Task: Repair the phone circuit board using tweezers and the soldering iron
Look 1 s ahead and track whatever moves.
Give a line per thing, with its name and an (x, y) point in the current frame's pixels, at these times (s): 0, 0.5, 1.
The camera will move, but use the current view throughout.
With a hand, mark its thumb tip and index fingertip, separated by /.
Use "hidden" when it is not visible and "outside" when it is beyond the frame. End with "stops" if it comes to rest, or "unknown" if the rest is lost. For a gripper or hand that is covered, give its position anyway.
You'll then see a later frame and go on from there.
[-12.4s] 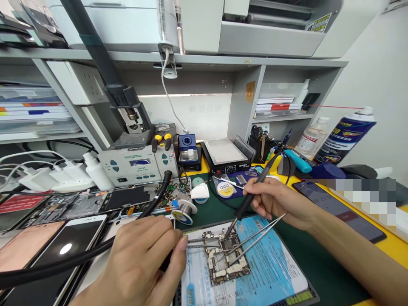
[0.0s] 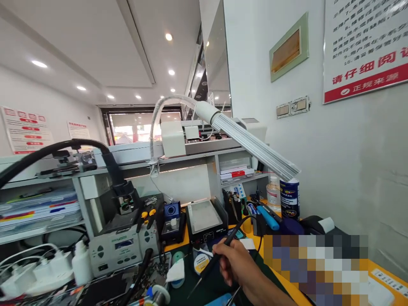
black soldering iron: (216, 257) (214, 264) (214, 267)
right hand: (212, 248)/(217, 252) (209, 250)/(217, 256) (205, 256)/(216, 263)

